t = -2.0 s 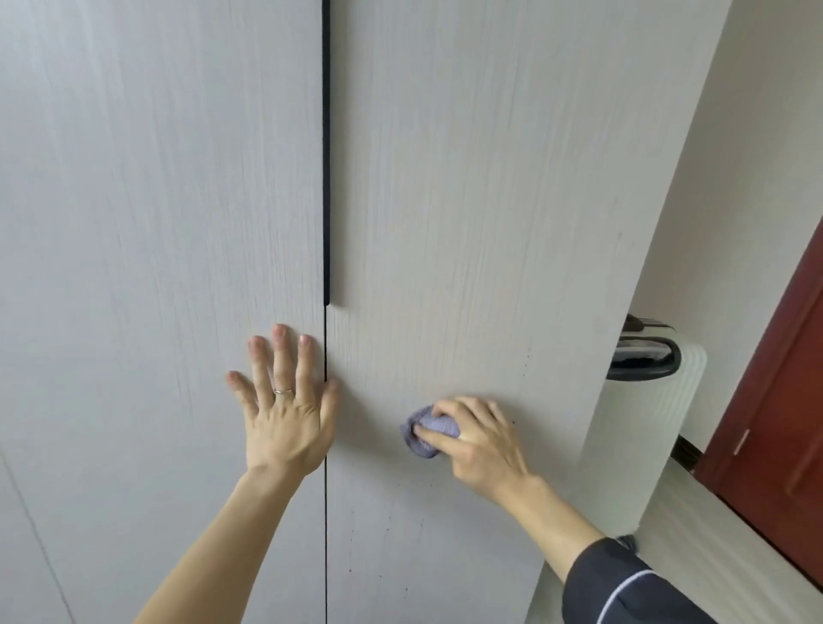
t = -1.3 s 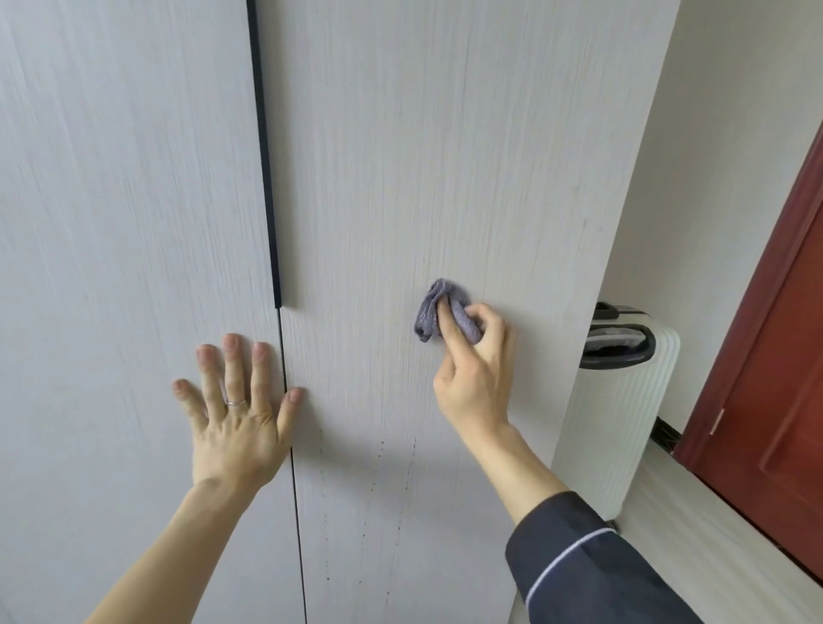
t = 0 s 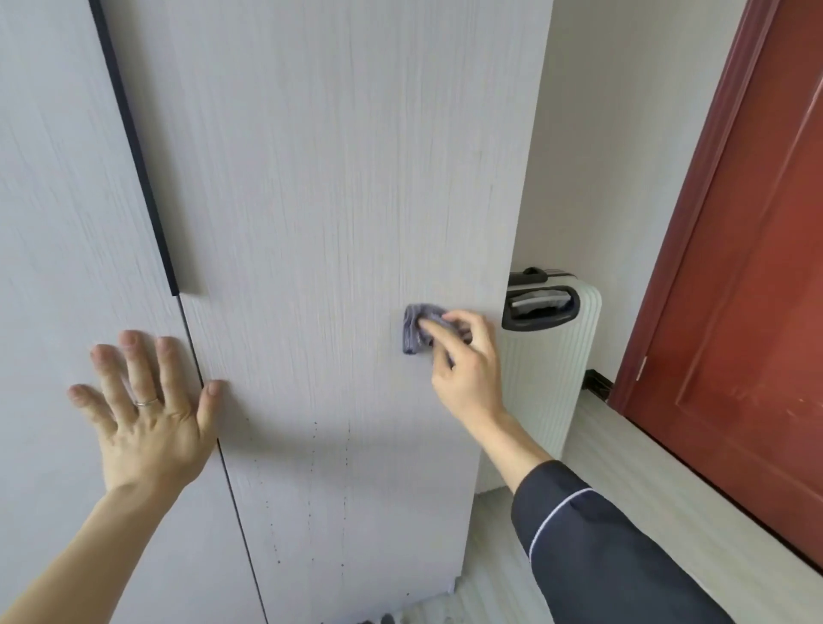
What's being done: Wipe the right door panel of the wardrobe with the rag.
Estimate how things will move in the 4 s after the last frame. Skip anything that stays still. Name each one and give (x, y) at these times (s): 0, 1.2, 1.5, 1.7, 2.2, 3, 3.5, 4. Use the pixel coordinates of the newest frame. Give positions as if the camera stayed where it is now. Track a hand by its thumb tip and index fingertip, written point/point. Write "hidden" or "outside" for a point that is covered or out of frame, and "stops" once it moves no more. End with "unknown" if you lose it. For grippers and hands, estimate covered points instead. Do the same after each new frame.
purple rag: (428, 328) (376, 376) (334, 458) (323, 497) (299, 479) (301, 550) (296, 524) (319, 549)
left hand: (222, 388)/(164, 338) (211, 419)/(182, 368) (217, 499)/(204, 446) (221, 508)/(207, 459) (226, 508)/(210, 459) (226, 540)/(212, 492) (235, 538)/(215, 489) (240, 532)/(210, 494)
right hand: (446, 341)/(424, 323) (396, 389)/(375, 367) (360, 458)/(330, 447) (349, 502)/(318, 490) (323, 484)/(294, 467) (315, 556)/(296, 540) (306, 534)/(302, 512) (323, 559)/(325, 538)

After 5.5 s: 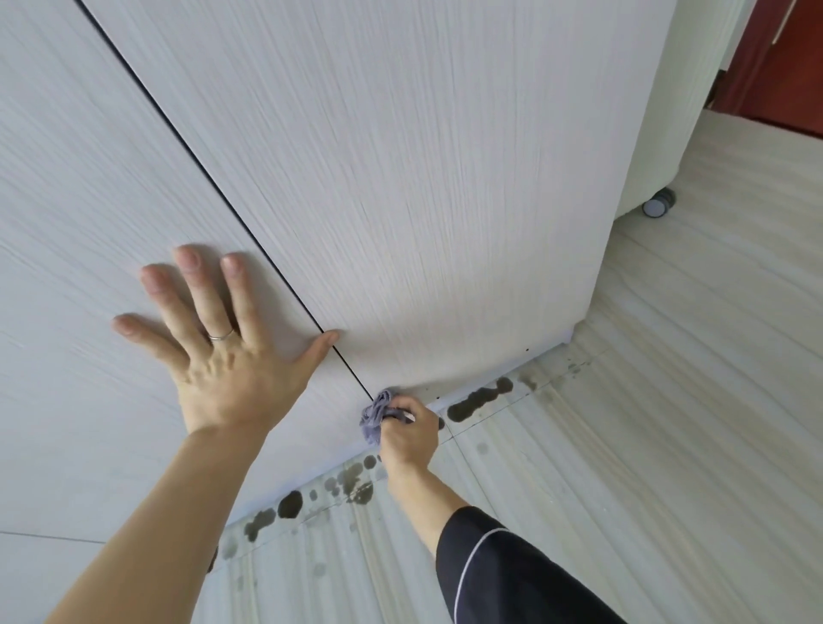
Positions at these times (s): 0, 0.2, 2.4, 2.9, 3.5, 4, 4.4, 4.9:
purple rag: (382, 416) (482, 370) (519, 354) (366, 332) (300, 332) (213, 377) (158, 409) hidden
right hand: (393, 429)/(382, 409) (488, 384)/(483, 363) (524, 371)/(523, 347) (377, 345)/(361, 327) (343, 336)/(285, 325) (257, 364)/(190, 370) (199, 393)/(146, 400) unknown

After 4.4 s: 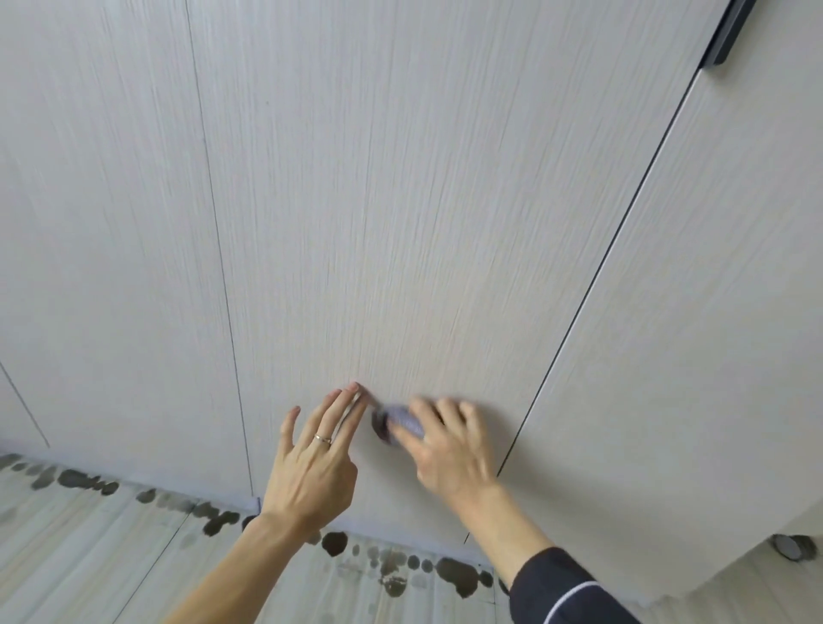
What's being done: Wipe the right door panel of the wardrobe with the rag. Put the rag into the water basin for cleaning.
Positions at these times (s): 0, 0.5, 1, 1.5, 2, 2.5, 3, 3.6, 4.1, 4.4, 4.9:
purple rag: (397, 423) (540, 26) hidden hidden hidden hidden hidden hidden hidden hidden hidden
left hand: (338, 460)/(356, 396) (401, 199)/(436, 128) unknown
right hand: (424, 433)/(396, 413) (583, 57)/outside unknown

